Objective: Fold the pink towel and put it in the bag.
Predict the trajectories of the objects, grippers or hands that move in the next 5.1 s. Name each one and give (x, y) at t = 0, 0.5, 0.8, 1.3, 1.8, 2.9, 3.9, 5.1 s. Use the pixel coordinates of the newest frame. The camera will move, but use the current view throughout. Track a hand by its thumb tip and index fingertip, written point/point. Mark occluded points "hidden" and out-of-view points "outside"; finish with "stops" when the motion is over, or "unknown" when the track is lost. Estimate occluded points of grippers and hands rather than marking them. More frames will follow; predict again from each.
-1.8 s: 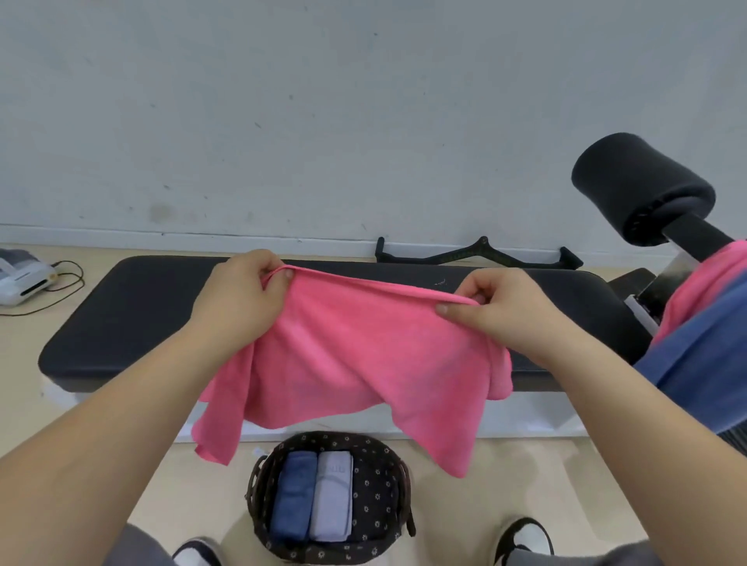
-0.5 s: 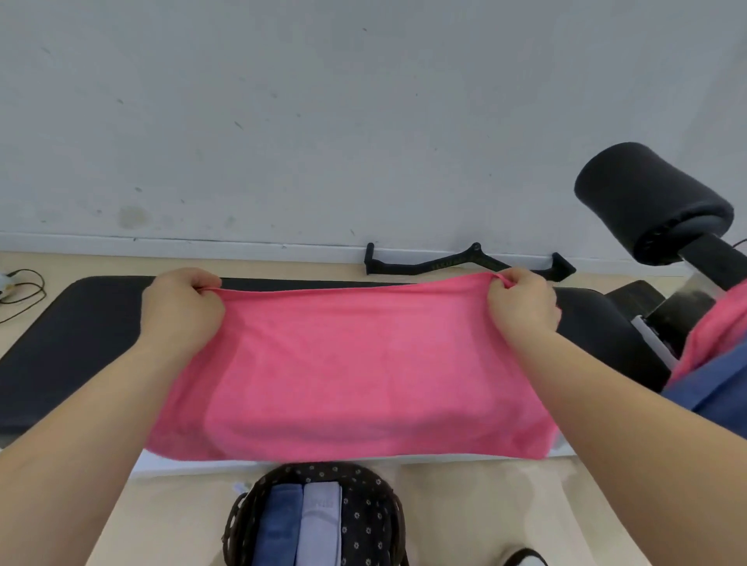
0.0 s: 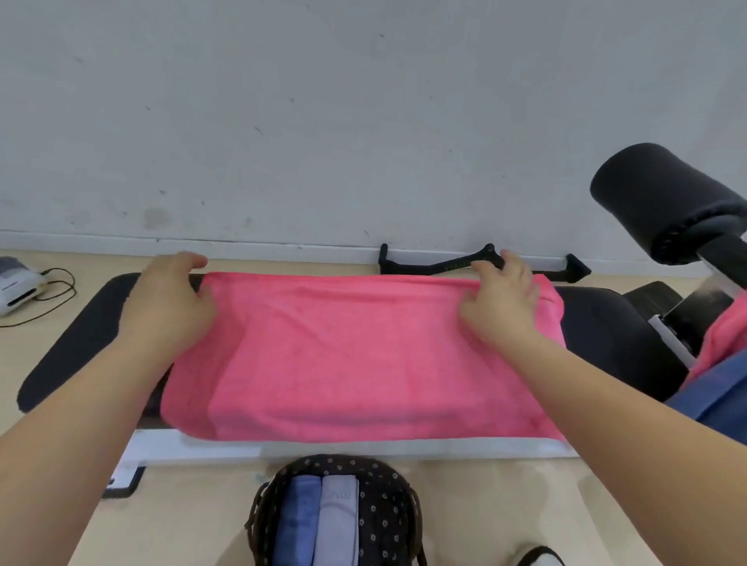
pink towel: (364, 356) (390, 352) (390, 356) (372, 350) (325, 350) (362, 349) (434, 376) (404, 318)
left hand: (204, 291)/(204, 270) (193, 301)/(177, 322) (205, 342)/(177, 361) (187, 326)/(168, 308) (425, 350)/(431, 344) (498, 288)/(496, 283) (517, 272)/(529, 280) (596, 274)/(599, 289)
right hand: (471, 300)/(474, 275) (316, 363)/(323, 323) (305, 356)/(320, 314) (331, 334)/(357, 305) (535, 328)/(556, 347) (547, 329)/(538, 286) (561, 348)/(556, 352) (597, 368)/(608, 373)

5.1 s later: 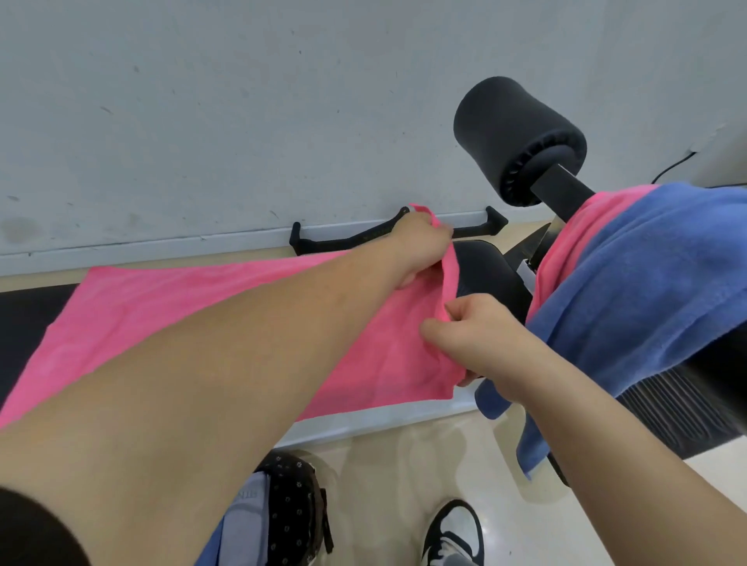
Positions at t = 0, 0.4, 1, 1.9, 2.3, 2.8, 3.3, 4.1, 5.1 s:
pink towel: (222, 309) (262, 347) (214, 327) (189, 344) (179, 352) (180, 353) (195, 351) (246, 364) (301, 372)
left hand: (442, 227)/(442, 243) (308, 202)/(321, 207) (103, 293)/(100, 299) (60, 347)/(69, 323) (48, 348)/(59, 321) (112, 395)/(133, 339) (138, 373)/(152, 359) (307, 260)/(305, 274) (364, 273)/(370, 235)
right hand: (428, 330)/(436, 334) (262, 346)/(306, 320) (63, 409)/(75, 418) (8, 422)/(17, 434) (134, 353)/(175, 326) (176, 362)/(203, 316) (283, 316)/(297, 329) (271, 391)/(281, 391) (322, 417)/(342, 450)

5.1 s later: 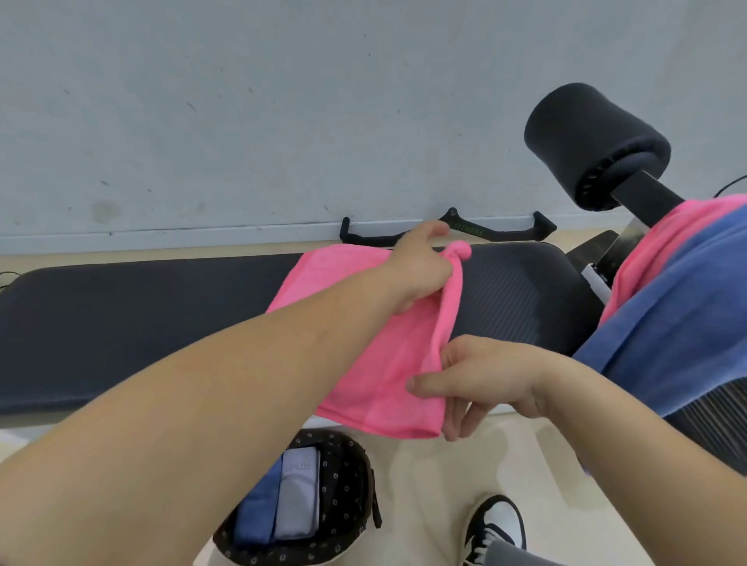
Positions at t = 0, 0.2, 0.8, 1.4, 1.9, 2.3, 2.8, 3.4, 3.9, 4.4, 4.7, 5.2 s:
pink towel: (385, 350) (345, 327) (322, 298) (311, 326) (309, 337) (280, 329) (270, 328) (272, 323) (250, 334) (248, 373) (267, 353) (291, 335)
left hand: (443, 265)/(448, 231) (363, 238)/(397, 229) (293, 271)/(303, 239) (288, 339)/(265, 334) (251, 334)/(233, 327) (206, 295)/(202, 302) (193, 308)/(180, 308) (173, 273)/(170, 277) (121, 324)/(114, 320) (138, 376)/(147, 366) (169, 320)/(164, 327) (204, 302)/(199, 285)
right hand: (412, 390)/(428, 421) (356, 366)/(370, 394) (237, 336)/(243, 363) (337, 297)/(349, 301) (333, 305)/(339, 277) (333, 312)/(354, 275) (349, 294)/(354, 264) (355, 251)/(363, 246) (343, 264)/(351, 268) (355, 380)/(357, 375) (369, 313)/(375, 317) (376, 296)/(382, 279)

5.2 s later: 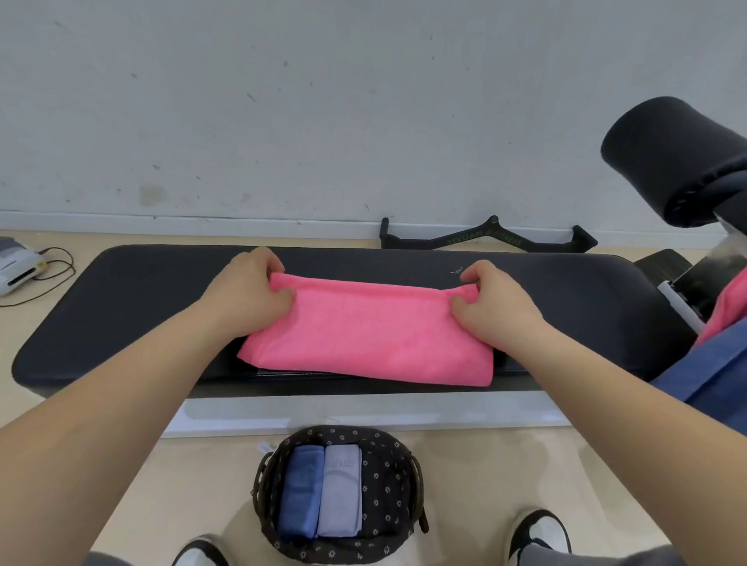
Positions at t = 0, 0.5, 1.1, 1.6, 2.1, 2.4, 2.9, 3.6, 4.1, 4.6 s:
pink towel: (370, 330) (354, 328) (296, 303) (371, 319) (368, 313) (358, 313) (380, 311) (400, 310) (375, 388) (366, 506)
left hand: (287, 291)/(280, 273) (295, 290)/(287, 288) (243, 239)/(231, 247) (407, 284)/(407, 288) (353, 298)/(316, 311) (342, 295)/(327, 300) (382, 285)/(368, 271) (393, 287)/(390, 271) (385, 359)/(390, 341) (363, 486)/(358, 459)
right hand: (458, 298)/(461, 280) (388, 327)/(396, 289) (317, 351)/(330, 324) (413, 271)/(404, 307) (404, 296)/(414, 304) (364, 319)/(367, 280) (373, 318)/(385, 287) (416, 287)/(415, 299) (391, 359)/(401, 376) (363, 524)/(363, 510)

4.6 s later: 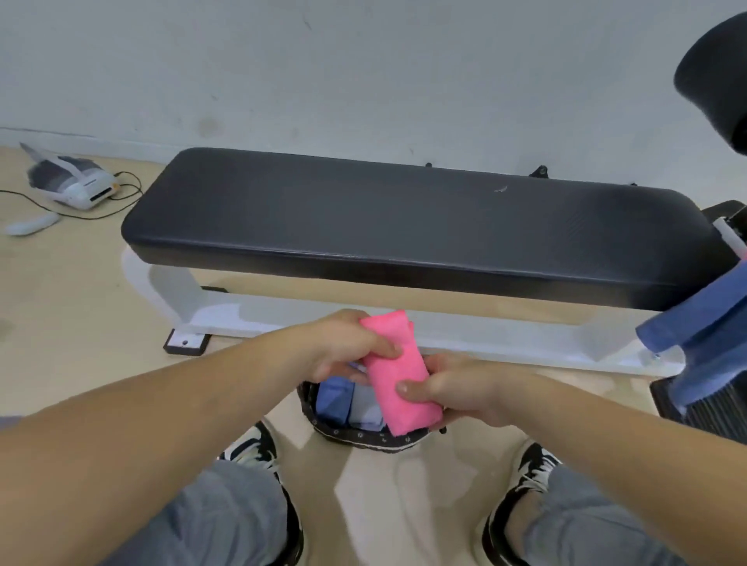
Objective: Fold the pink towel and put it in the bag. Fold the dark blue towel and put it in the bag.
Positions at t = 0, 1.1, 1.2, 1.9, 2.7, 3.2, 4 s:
pink towel: (399, 373) (402, 388) (402, 388) (405, 398) stops
dark blue towel: (706, 333) (706, 333) (706, 333) (706, 333) (706, 333) outside (676, 172)
left hand: (399, 356)/(395, 339) (393, 415)/(404, 388) (394, 415)/(405, 389) (396, 378)/(406, 359) outside outside (671, 100)/(654, 113)
right hand: (396, 386)/(395, 382) (402, 396)/(400, 383) (403, 395)/(394, 382) (417, 362)/(410, 367) outside outside outside

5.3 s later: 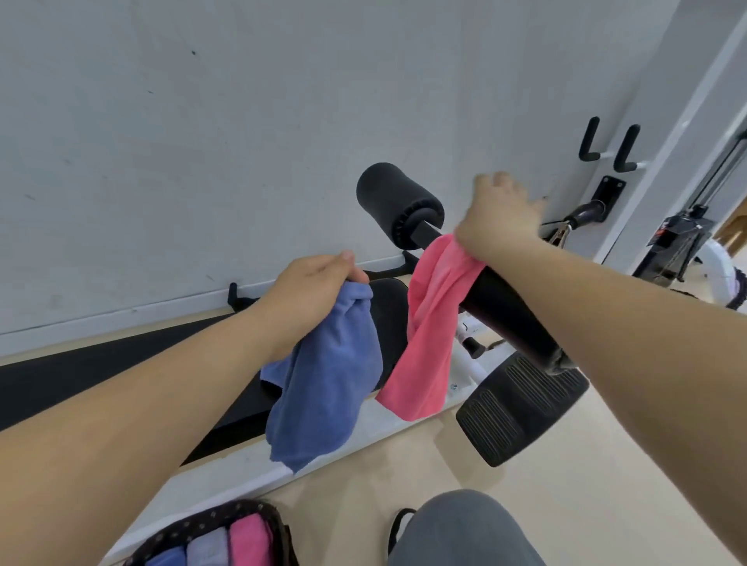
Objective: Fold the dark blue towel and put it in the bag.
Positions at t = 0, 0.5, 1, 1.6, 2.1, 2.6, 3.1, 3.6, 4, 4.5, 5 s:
dark blue towel: (327, 373) (219, 411) (76, 462) (114, 479) (160, 426) (186, 402) (186, 394) (186, 399) (165, 400) (142, 407) (88, 420)
left hand: (352, 262)/(367, 286) (127, 341)/(159, 297) outside outside outside outside outside outside (23, 429)/(30, 391) (229, 381)/(242, 365) (210, 335)/(224, 352)
right hand: (472, 224)/(479, 197) (155, 326)/(196, 328) (83, 326)/(84, 354) (294, 327)/(280, 331) (334, 324)/(317, 309) (308, 288)/(303, 290) (166, 364)/(182, 361) (128, 412)/(155, 367) (218, 366)/(235, 341) (358, 349)/(375, 356) (235, 376)/(239, 369)

